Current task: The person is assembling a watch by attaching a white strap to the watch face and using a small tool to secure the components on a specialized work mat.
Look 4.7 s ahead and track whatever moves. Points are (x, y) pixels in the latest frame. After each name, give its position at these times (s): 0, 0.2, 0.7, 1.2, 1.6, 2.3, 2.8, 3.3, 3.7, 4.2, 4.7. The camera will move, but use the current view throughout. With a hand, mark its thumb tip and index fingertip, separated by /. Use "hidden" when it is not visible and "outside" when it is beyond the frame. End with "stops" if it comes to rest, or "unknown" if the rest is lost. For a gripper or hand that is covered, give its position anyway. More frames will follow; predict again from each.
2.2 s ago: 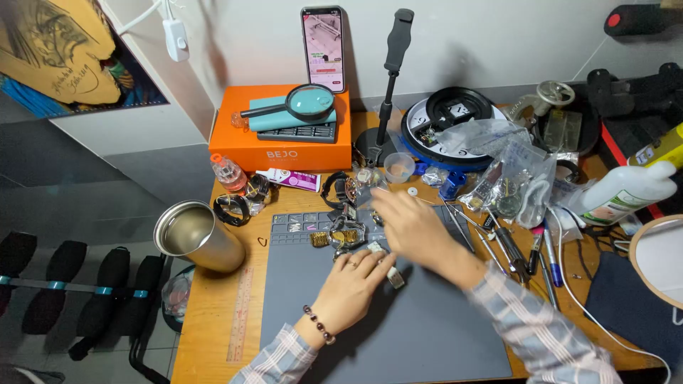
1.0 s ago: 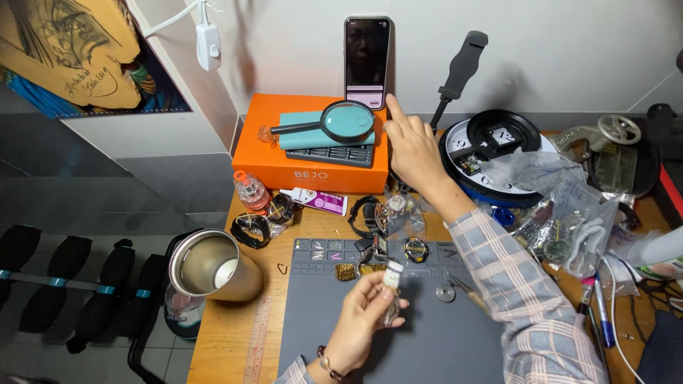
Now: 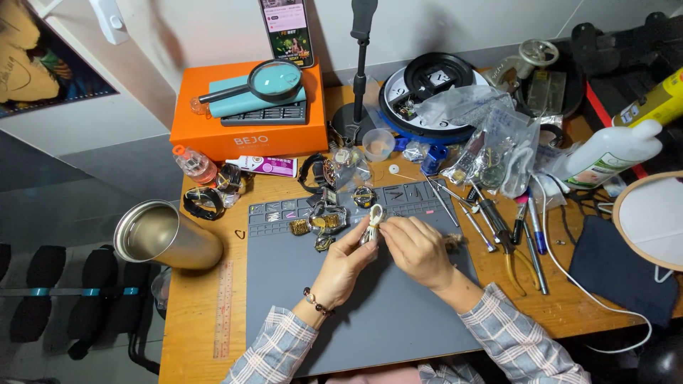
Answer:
white-strap wristwatch: (372, 225) (376, 229) (381, 234) (371, 236) (366, 244) (379, 247) (375, 245) (369, 245) (371, 246) (373, 249) (365, 241)
thin yellow rubber band: (372, 225) (376, 230) (381, 235) (373, 237) (367, 239) (379, 244) (375, 242) (368, 240) (370, 243) (373, 249) (365, 239)
left hand: (373, 244)/(369, 219) (379, 251)/(371, 223) (382, 254)/(377, 227) (374, 249)/(374, 226) (362, 248)/(373, 228) (380, 258)/(386, 234) (375, 256)/(386, 239) (369, 253)/(373, 238) (373, 255)/(370, 238) (377, 265)/(375, 244) (369, 250)/(379, 242)
right hand: (384, 229)/(380, 224) (384, 229)/(384, 226) (387, 231)/(385, 234) (395, 257)/(396, 260) (389, 242)/(386, 234) (389, 243)/(388, 247) (385, 241)/(380, 237) (379, 233)/(375, 234) (376, 241)/(373, 240) (377, 247)/(377, 250) (381, 238)/(374, 238)

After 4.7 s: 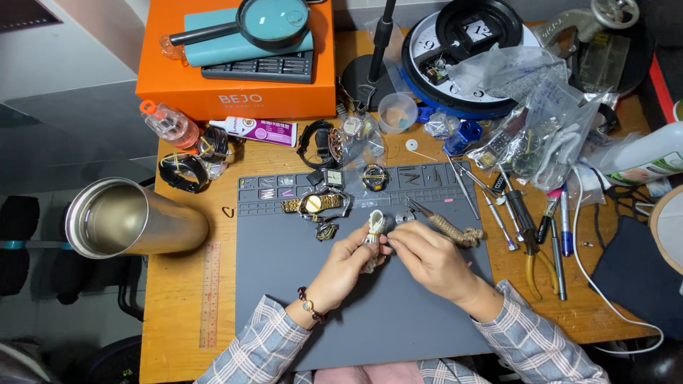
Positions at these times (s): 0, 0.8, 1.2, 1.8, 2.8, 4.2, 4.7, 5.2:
white-strap wristwatch: (374, 237) (383, 237) (380, 230) (381, 225) (391, 230) (400, 230) (366, 208) (391, 219)
thin yellow rubber band: (375, 235) (383, 242) (379, 235) (381, 238) hidden hidden (380, 225) (403, 214)
left hand: (376, 245)/(388, 235) (380, 252)/(380, 229) (375, 241)/(381, 221) (373, 239)/(377, 214) (379, 246)/(382, 229) (385, 248)/(392, 234) (363, 223)/(370, 207) (383, 231)/(385, 217)
right hand: (395, 239)/(387, 238) (391, 242)/(383, 246) (393, 248)/(387, 248) (389, 264)/(389, 244) (446, 219)/(413, 211) (406, 247)/(396, 250) (401, 256)/(400, 256) (408, 206)/(397, 214)

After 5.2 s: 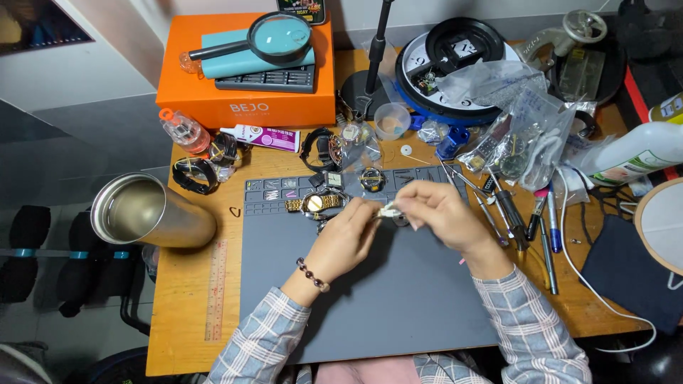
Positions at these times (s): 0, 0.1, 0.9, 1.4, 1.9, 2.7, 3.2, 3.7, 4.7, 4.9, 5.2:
white-strap wristwatch: (386, 212) (393, 218) (384, 220) (369, 210) (353, 201) (356, 199) (378, 212) (354, 197) (339, 194) (344, 199) (361, 218)
thin yellow rubber band: (398, 207) (400, 205) (395, 205) (379, 208) (362, 212) (378, 214) (374, 215) (370, 216) (382, 234) (385, 239) (388, 244)
left hand: (379, 224)/(381, 211) (380, 230)/(386, 217) (375, 230)/(380, 218) (365, 221)/(364, 210) (351, 206)/(356, 197) (352, 209)/(357, 198) (370, 224)/(371, 213) (349, 206)/(353, 195) (330, 194)/(347, 187) (334, 197)/(349, 183) (354, 204)/(371, 207)
right hand: (402, 199)/(391, 207) (417, 191)/(408, 199) (417, 191)/(405, 193) (388, 237)/(381, 238) (380, 228)/(373, 226) (403, 196)/(401, 200) (402, 213)/(392, 216) (379, 228)/(369, 221) (390, 229)/(400, 239) (368, 262)/(380, 264) (389, 231)/(387, 225)

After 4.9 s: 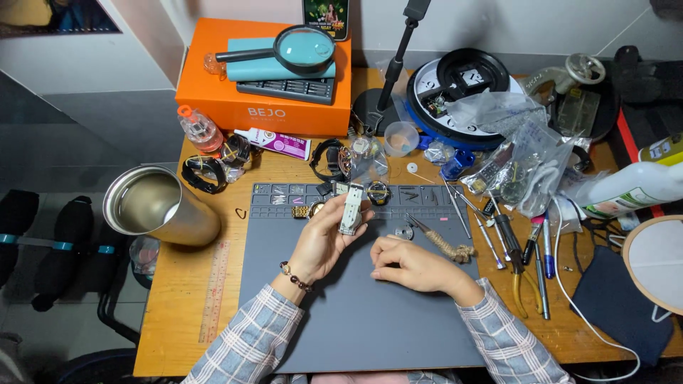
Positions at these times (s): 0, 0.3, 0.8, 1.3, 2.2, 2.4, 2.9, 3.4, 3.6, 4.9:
white-strap wristwatch: (351, 210) (367, 230) (388, 234) (380, 233) (382, 237) (381, 238) (382, 237) (385, 241) (386, 242) (379, 210)
left hand: (343, 207)/(357, 195) (361, 216)/(377, 220) (392, 256)/(389, 220) (373, 241)/(374, 214) (380, 245)/(382, 229) (379, 248)/(378, 232) (379, 248)/(380, 231) (383, 250)/(383, 234) (380, 250)/(380, 234) (370, 223)/(378, 214)
right hand: (371, 274)/(382, 277) (393, 245)/(391, 239) (393, 242)/(393, 226) (385, 246)/(379, 226) (387, 243)/(387, 230) (388, 243)/(387, 234) (392, 241)/(386, 230) (395, 248)/(392, 235) (399, 246)/(397, 235) (376, 245)/(375, 238)

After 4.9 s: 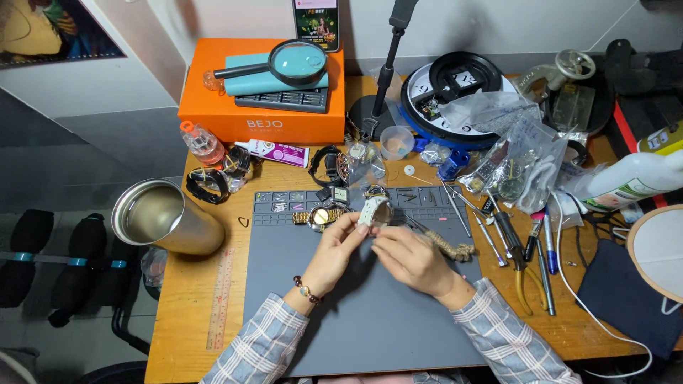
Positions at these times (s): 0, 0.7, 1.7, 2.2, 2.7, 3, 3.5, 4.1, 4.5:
white-strap wristwatch: (375, 212) (396, 260) (396, 256) (402, 234) (406, 232) (400, 234) (393, 260) (386, 250) (390, 251)
left hand: (366, 225)/(375, 217) (389, 252)/(391, 264) (385, 252)/(391, 260) unknown
right hand: (373, 246)/(371, 240) (397, 263)/(390, 244) (405, 261)/(399, 245) (414, 231)/(407, 219) (420, 224)/(411, 211) (412, 226)/(404, 210) (389, 251)/(383, 237) (398, 244)/(396, 233) (395, 252)/(389, 240)

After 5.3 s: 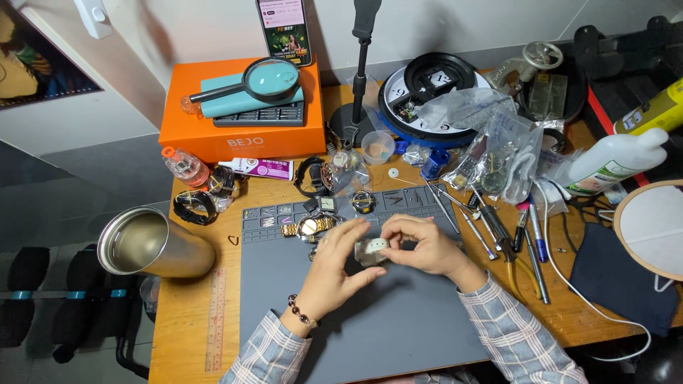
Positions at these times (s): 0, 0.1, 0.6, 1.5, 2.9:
white-strap wristwatch: (372, 251) (374, 259) (373, 243) (373, 240) (355, 249)
left hand: (380, 270)/(372, 233) (379, 266)/(377, 238) (378, 257)/(374, 242) (376, 245)/(368, 237) (374, 251)/(361, 236)
right hand: (381, 252)/(383, 242) (380, 255)/(380, 244) (387, 236)/(382, 214) (379, 234)/(373, 230) (381, 252)/(366, 232)

